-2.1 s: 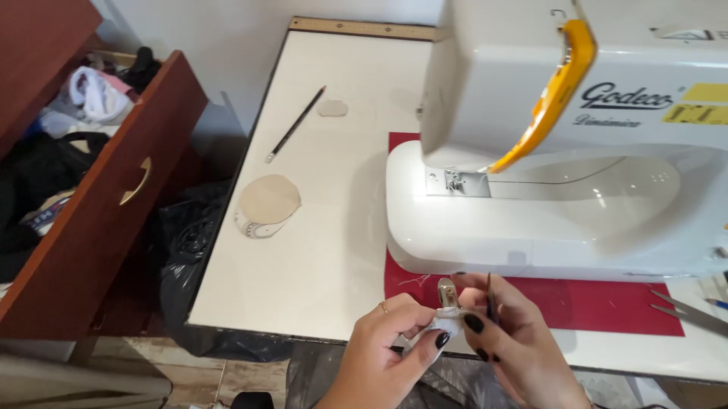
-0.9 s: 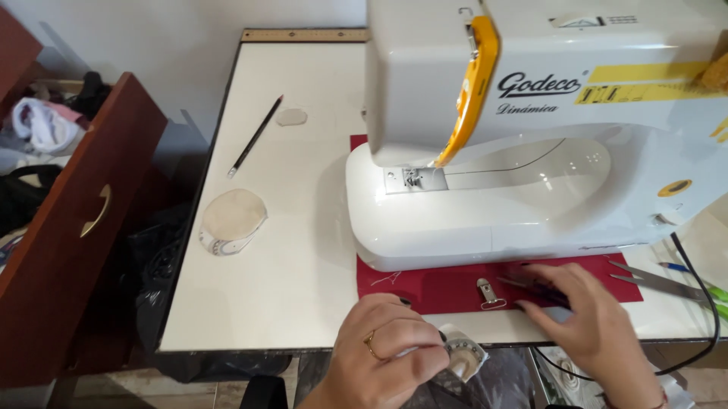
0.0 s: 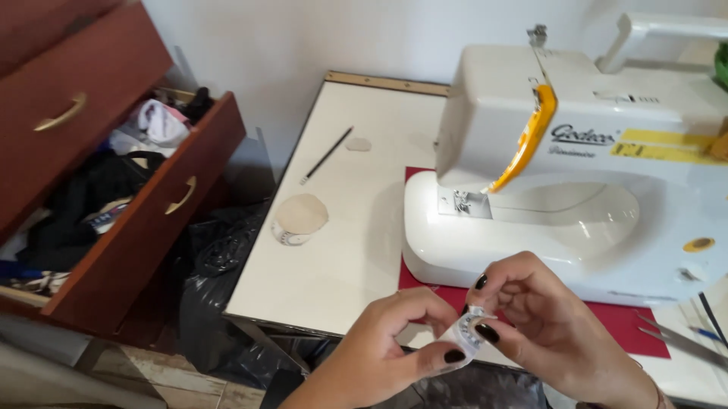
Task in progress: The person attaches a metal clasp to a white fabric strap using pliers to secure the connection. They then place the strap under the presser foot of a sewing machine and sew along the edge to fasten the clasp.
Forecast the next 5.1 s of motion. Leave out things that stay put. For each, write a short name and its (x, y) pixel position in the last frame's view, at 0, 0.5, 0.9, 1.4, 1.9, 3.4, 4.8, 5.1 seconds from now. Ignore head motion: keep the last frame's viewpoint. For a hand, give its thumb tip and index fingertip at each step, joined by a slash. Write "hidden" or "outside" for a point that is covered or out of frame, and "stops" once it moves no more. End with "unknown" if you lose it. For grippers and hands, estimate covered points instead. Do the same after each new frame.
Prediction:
white patterned fabric strap: (466, 334) (435, 317) (431, 325) (433, 327) (434, 326) (443, 329) (440, 325) (444, 332)
left hand: (465, 351)/(462, 336) (443, 325)/(433, 321) (433, 324)/(430, 330) (433, 315)/(425, 338) (444, 320)/(430, 333) (436, 318)/(434, 337) (440, 323)/(429, 337) (444, 321)/(440, 339)
right hand: (490, 326)/(486, 297) (444, 310)/(452, 301) (463, 295)/(448, 289) (480, 315)/(456, 320) (462, 324)/(456, 321) (501, 312)/(476, 329) (485, 319)/(485, 309) (459, 331)/(459, 329)

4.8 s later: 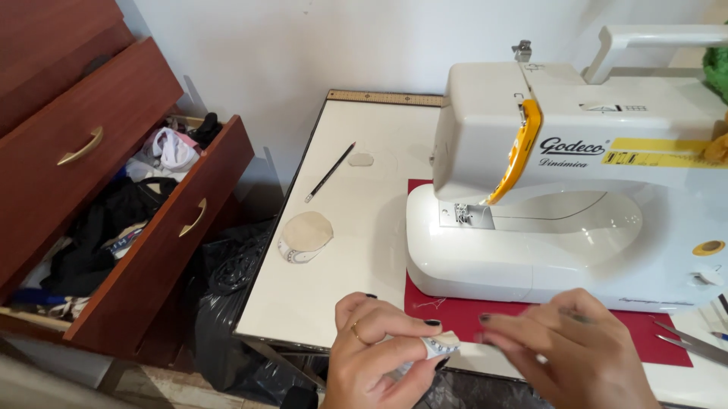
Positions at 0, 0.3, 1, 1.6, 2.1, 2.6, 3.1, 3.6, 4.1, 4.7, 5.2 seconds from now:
white patterned fabric strap: (441, 344) (445, 351) (445, 350) (444, 344) (438, 338) (441, 339) (450, 348) (448, 348) (452, 350) (454, 340) (458, 336)
left hand: (441, 341)/(431, 356) (445, 339)/(442, 359) (437, 340)/(436, 359) (442, 339)/(431, 360) (448, 341)/(432, 341) (431, 354)/(427, 348) (435, 366)/(445, 369) (438, 359)/(444, 357) (438, 360)/(442, 366) (442, 327)/(465, 332) (463, 343)/(468, 346)
right hand: (489, 336)/(488, 325) (460, 350)/(460, 348) (462, 351)/(457, 350) (469, 357)/(461, 356) (522, 331)/(508, 338) (480, 334)/(476, 320) (491, 346)/(480, 353) (471, 353)/(469, 362) (481, 336)/(469, 323) (483, 335)/(469, 314) (474, 334)/(455, 310)

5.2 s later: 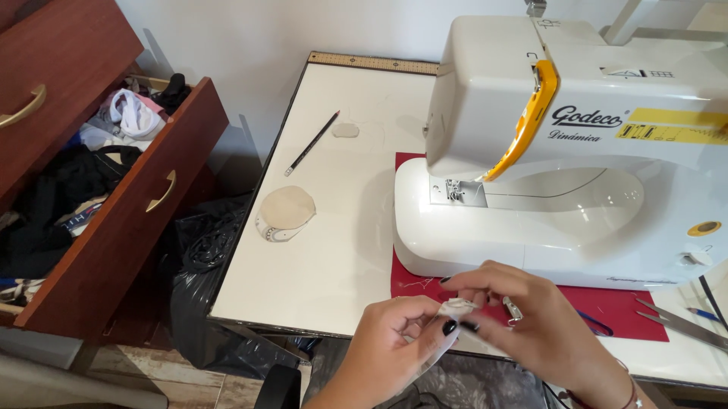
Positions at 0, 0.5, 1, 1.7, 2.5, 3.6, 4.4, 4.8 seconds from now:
white patterned fabric strap: (450, 318) (438, 342) (439, 346) (460, 343) (460, 344) (453, 341) (445, 337) (449, 332)
metal clasp: (513, 310) (513, 310) (506, 314) (497, 318) (486, 313) (462, 297) (450, 289) (457, 288)
left hand: (457, 326)/(461, 328) (449, 327)/(459, 319) (443, 320)/(457, 305) (465, 328)/(461, 337) (468, 336)/(466, 336) (459, 324)/(465, 320) (440, 314)/(454, 312) (441, 306)/(454, 318)
right hand: (467, 316)/(448, 291) (528, 307)/(516, 299) (518, 328)/(513, 323) (500, 323)/(501, 303) (475, 322)/(462, 304) (475, 325)/(475, 325) (477, 308)/(471, 310) (487, 297)/(470, 306)

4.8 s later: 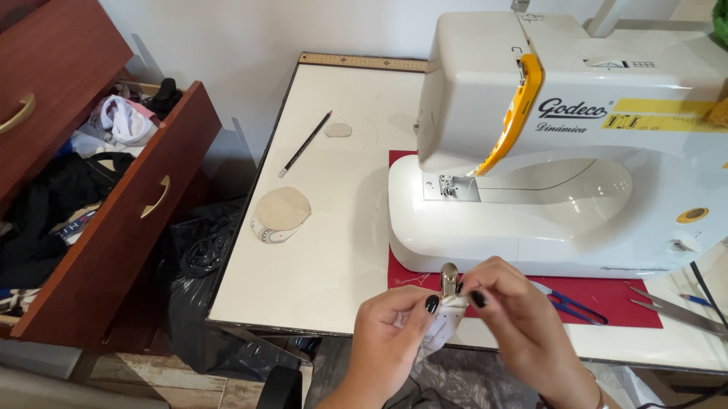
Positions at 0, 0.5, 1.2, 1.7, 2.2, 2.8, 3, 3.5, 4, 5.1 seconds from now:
white patterned fabric strap: (442, 326) (454, 318) (452, 318) (450, 328) (445, 331) (436, 342) (435, 344) (435, 336) (442, 322) (441, 336)
metal clasp: (449, 282) (448, 287) (444, 288) (452, 286) (456, 281) (453, 277) (454, 278) (455, 281) (470, 289) (486, 322)
left hand: (434, 300)/(448, 312) (462, 321)/(462, 319) (456, 318)/(456, 315) (459, 323)/(460, 309) (450, 318)/(457, 307) (441, 314)/(454, 296) (441, 313)/(457, 296) (442, 312)/(449, 296) (457, 323)/(434, 288) (456, 348)/(459, 281)
right hand: (479, 290)/(463, 299) (465, 309)/(460, 303) (476, 314)/(458, 302) (465, 318)/(463, 310) (471, 327)/(457, 313) (476, 310)/(458, 310) (470, 323)/(458, 314) (526, 296)/(527, 286) (465, 300)/(446, 284) (469, 327)/(457, 319)

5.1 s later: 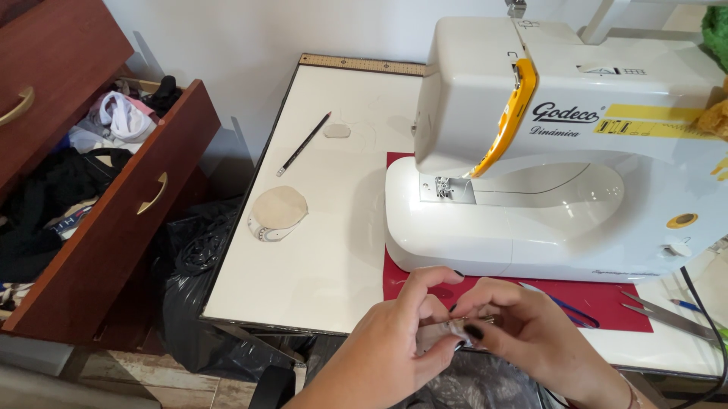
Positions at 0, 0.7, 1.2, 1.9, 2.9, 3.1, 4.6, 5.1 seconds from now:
white patterned fabric strap: (438, 334) (429, 326) (382, 295) (414, 312) (426, 309) (414, 304) (404, 246) (378, 262)
metal clasp: (482, 322) (487, 321) (484, 301) (476, 318) (484, 304) (499, 295) (484, 258) (450, 289)
left hand: (452, 346)/(456, 280) (428, 341)/(439, 310) (336, 294)/(329, 298) (449, 312)/(437, 318) (436, 312)/(439, 314) (392, 313)/(394, 318) (423, 272)/(428, 263) (409, 286)/(406, 284)
right hand: (466, 326)/(453, 318) (465, 321)/(466, 323) (466, 301)/(474, 309) (458, 327)/(462, 302) (466, 315)/(466, 300) (477, 303)/(468, 288) (463, 266)/(455, 254) (434, 297)/(432, 276)

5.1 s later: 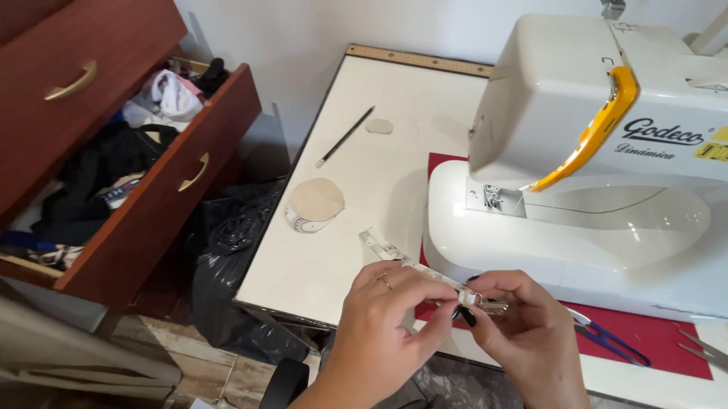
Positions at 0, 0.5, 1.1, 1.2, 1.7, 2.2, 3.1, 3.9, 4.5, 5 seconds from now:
white patterned fabric strap: (419, 269) (384, 266) (383, 276) (386, 274) (379, 285) (379, 290) stops
metal clasp: (491, 306) (469, 309) (442, 311) (444, 309) (443, 311) (449, 317) (454, 323) (451, 321) (449, 327) (447, 329)
left hand: (453, 300)/(451, 298) (411, 301)/(415, 301) (389, 311)/(389, 311) (377, 312)/(378, 318) (389, 318)/(385, 326) (375, 323)/(380, 336) (369, 320)/(375, 339) (372, 324)/(383, 336) (390, 328)/(390, 341) (381, 330)/(380, 348)
right hand: (472, 312)/(473, 290) (443, 315)/(450, 306) (423, 318)/(425, 306) (422, 317)/(426, 305) (423, 316)/(426, 306) (429, 324)/(432, 312) (429, 330)/(431, 319) (430, 330)/(431, 318) (428, 333)/(428, 319) (426, 337)/(430, 324)

